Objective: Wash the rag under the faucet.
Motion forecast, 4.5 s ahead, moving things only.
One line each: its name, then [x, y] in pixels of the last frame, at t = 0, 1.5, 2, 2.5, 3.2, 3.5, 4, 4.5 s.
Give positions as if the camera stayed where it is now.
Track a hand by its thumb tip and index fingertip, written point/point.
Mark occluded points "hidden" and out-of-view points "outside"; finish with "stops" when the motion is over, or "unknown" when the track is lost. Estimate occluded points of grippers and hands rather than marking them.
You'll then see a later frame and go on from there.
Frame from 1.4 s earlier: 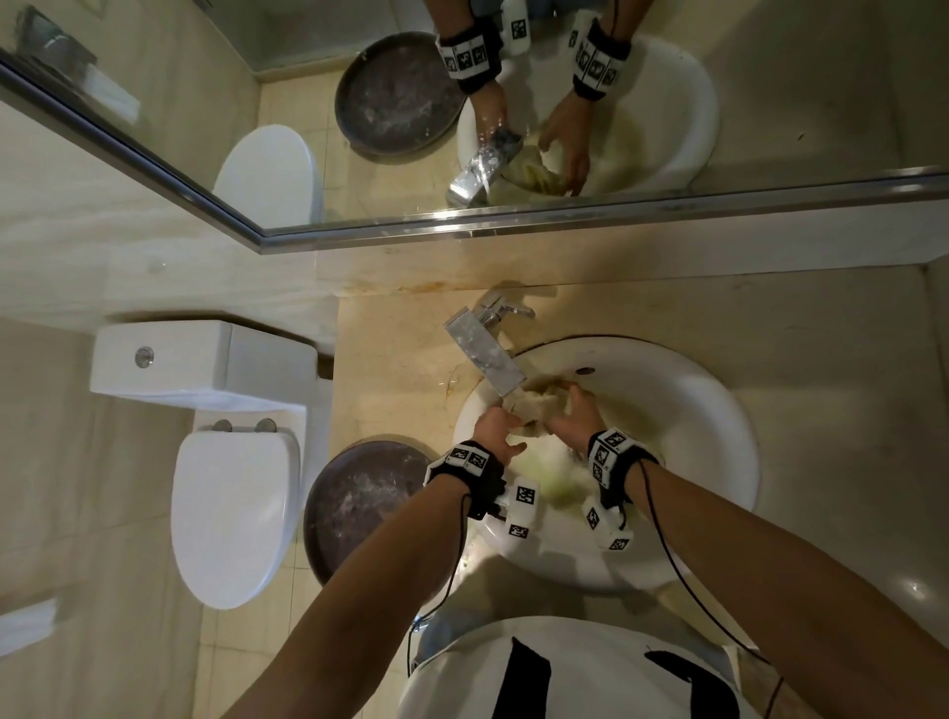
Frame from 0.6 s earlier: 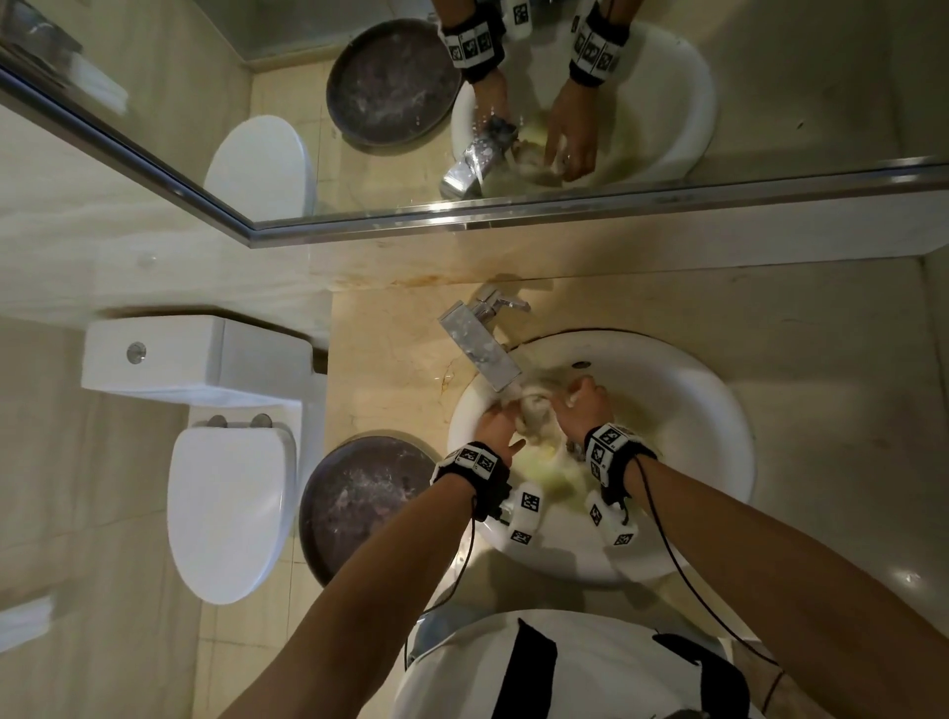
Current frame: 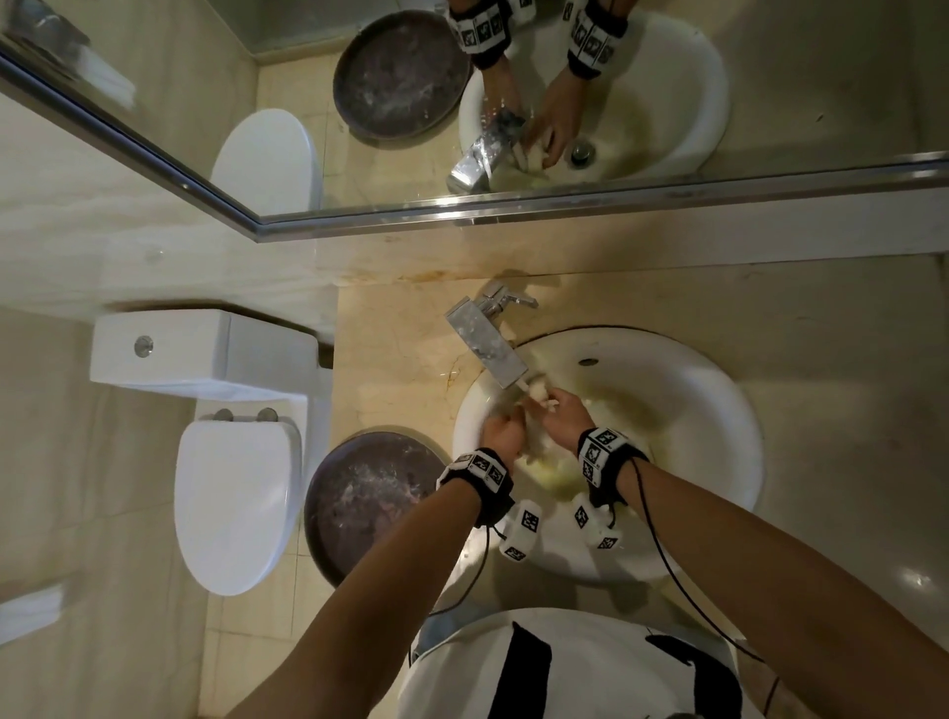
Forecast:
pale yellow rag: [535, 394] [547, 416] [553, 418] [566, 408] [577, 434] [574, 448] [585, 461] [590, 453]
left hand: [516, 406]/[529, 418] [544, 388]/[541, 402] [543, 400]/[554, 409] [543, 425]/[551, 409] [546, 453]/[558, 415] [543, 469]/[578, 417] [567, 491]/[559, 439] [545, 443]/[572, 422]
right hand: [518, 399]/[532, 400] [544, 384]/[555, 392] [550, 414]/[548, 405] [557, 427]/[577, 396] [579, 443]/[592, 406] [584, 441]/[574, 411] [587, 463]/[603, 437] [628, 434]/[621, 436]

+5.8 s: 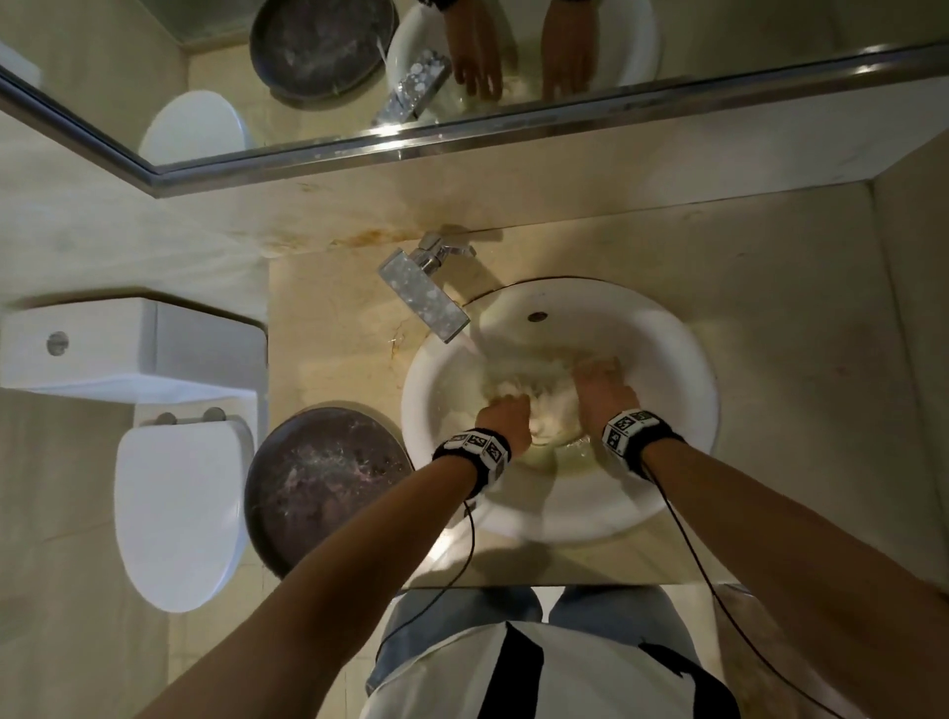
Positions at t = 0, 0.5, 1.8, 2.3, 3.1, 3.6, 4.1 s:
pale yellow rag: [550, 411] [542, 413] [539, 409] [547, 402] [548, 396] [543, 417] [543, 431]
left hand: [517, 429]/[524, 407] [534, 430]/[534, 414] [525, 406]/[523, 403] [534, 425]/[531, 375] [517, 389]/[507, 371] [523, 431]/[532, 397] [525, 431]/[497, 433]
right hand: [586, 412]/[582, 367] [541, 433]/[548, 380] [553, 411]/[541, 391] [550, 421]/[550, 379] [588, 384]/[571, 357] [567, 427]/[546, 392] [580, 410]/[576, 409]

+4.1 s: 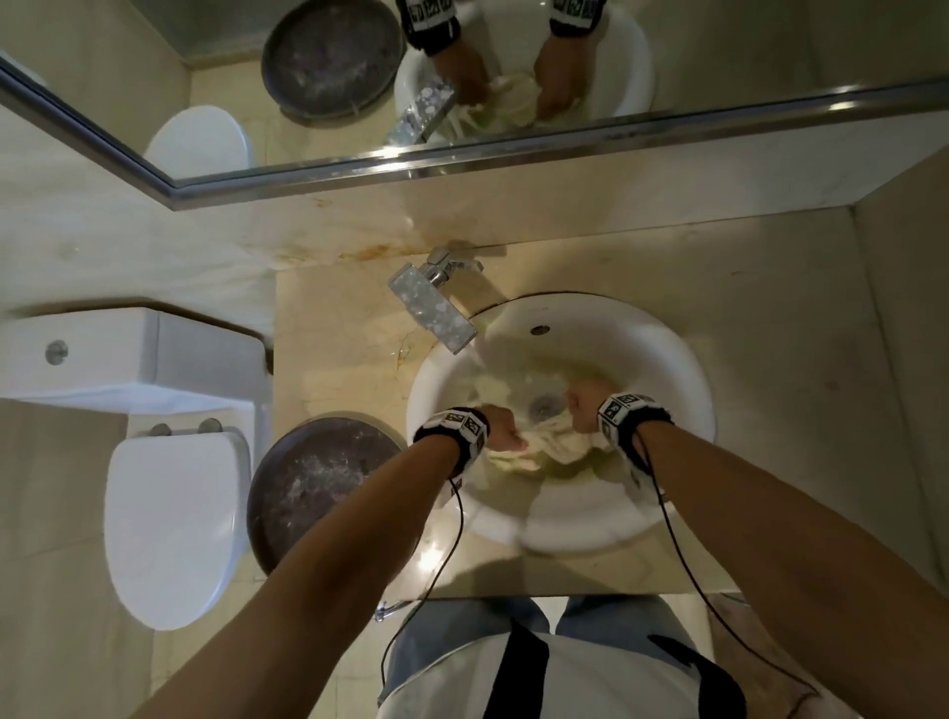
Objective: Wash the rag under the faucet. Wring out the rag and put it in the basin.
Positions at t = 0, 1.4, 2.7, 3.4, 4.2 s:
pale yellow rag: [546, 442] [545, 415] [565, 402] [593, 355] [590, 360]
chrome faucet handle: [464, 264] [464, 264] [472, 254] [463, 284] [463, 284]
left hand: [528, 441]/[500, 443] [546, 450]/[532, 403] [482, 291]/[482, 270] [559, 346]/[547, 331] [590, 363]/[580, 346]
right hand: [582, 421]/[578, 421] [546, 449]/[541, 396] [586, 425]/[580, 379] [585, 331]/[593, 316] [544, 421]/[557, 346]

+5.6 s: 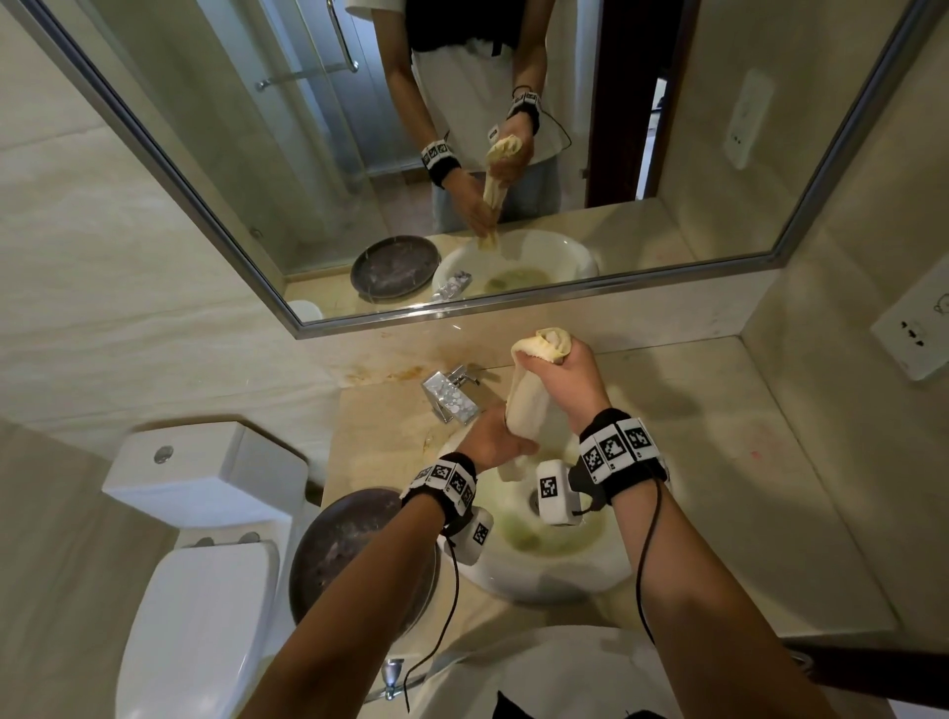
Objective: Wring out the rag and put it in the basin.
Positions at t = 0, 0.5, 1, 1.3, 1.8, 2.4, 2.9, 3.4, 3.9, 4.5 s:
pale yellow rag: [528, 390] [527, 406] [538, 419] [543, 424] [543, 422] [525, 418] [544, 428] [548, 436] [544, 426] [522, 419]
left hand: [535, 450]/[531, 426] [499, 464]/[496, 434] [494, 451]/[480, 428] [492, 437]/[485, 419] [533, 401]/[521, 393] [522, 392]/[499, 367] [532, 459]/[523, 414] [545, 471]/[534, 440] [545, 466]/[530, 429] [523, 459]/[520, 439]
right hand: [519, 354]/[528, 341] [543, 357]/[549, 352] [581, 361]/[589, 355] [579, 364]/[577, 378] [545, 376]/[547, 391] [533, 371]/[512, 370] [534, 386]/[544, 397] [545, 372]/[557, 401] [559, 367]/[553, 391] [511, 355]/[521, 386]

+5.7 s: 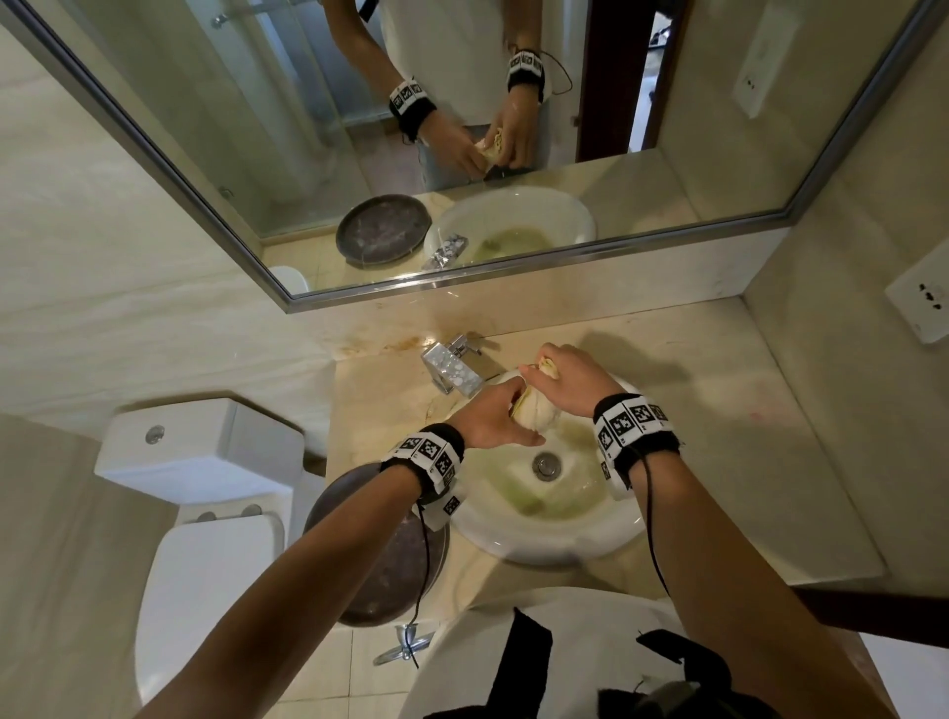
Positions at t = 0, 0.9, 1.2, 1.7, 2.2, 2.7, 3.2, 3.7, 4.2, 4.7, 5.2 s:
pale yellow rag: [534, 403] [541, 390] [543, 387] [538, 381] [533, 383] [534, 398] [537, 394] [527, 396] [521, 408] [527, 414] [530, 421]
left hand: [547, 443]/[528, 399] [533, 420]/[522, 384] [545, 422]/[525, 390] [541, 416]/[534, 409] [540, 418]/[534, 404] [541, 435]/[526, 417] [530, 410]/[521, 398] [528, 442]/[540, 426] [531, 462]/[516, 439] [532, 455]/[526, 440] [534, 452]/[522, 434]
right hand: [522, 369]/[540, 374] [557, 356]/[558, 361] [559, 352]/[562, 360] [541, 334]/[546, 343] [541, 341]/[545, 352] [541, 364]/[545, 370] [535, 355]/[547, 369] [515, 355]/[526, 366] [519, 370]/[532, 385] [532, 381]/[543, 395] [540, 391]/[546, 411]

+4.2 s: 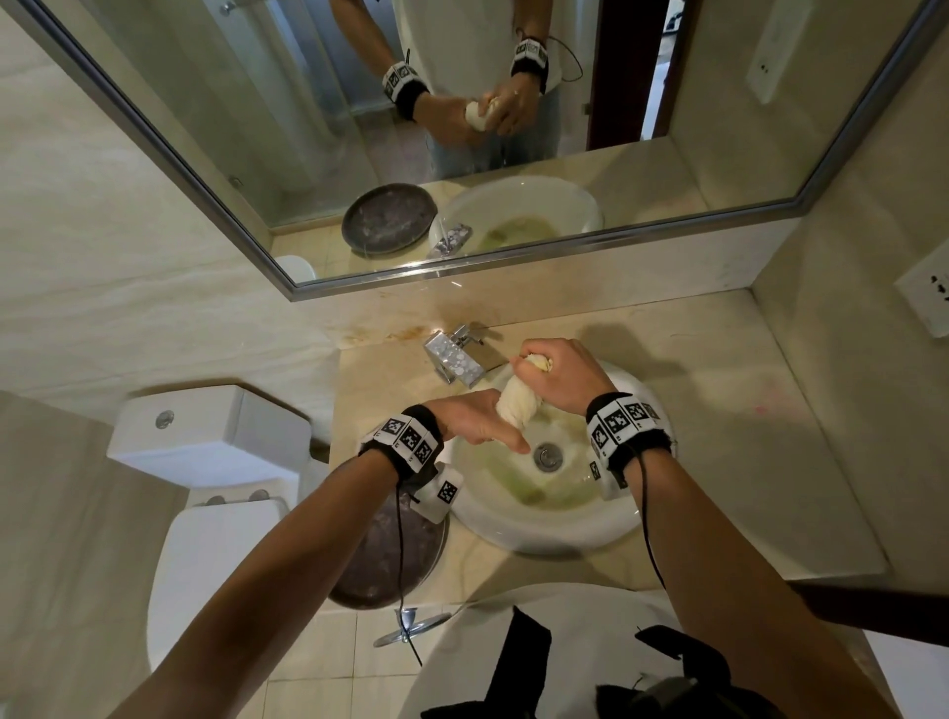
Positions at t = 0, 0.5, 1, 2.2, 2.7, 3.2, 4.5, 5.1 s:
pale yellow rag: [519, 397] [525, 404] [529, 411] [522, 409] [534, 424] [532, 410] [517, 384] [541, 415]
left hand: [528, 451]/[513, 429] [530, 445]/[524, 430] [532, 442]/[521, 424] [511, 425]/[503, 406] [510, 435]/[506, 419] [537, 438]/[507, 428] [523, 425]/[510, 411] [528, 421]/[519, 408]
right hand: [517, 360]/[529, 375] [531, 371]/[542, 385] [539, 382]/[545, 402] [539, 378]/[531, 393] [554, 411]/[546, 426] [536, 374]/[535, 391] [528, 363]/[543, 385] [557, 393]/[556, 408]

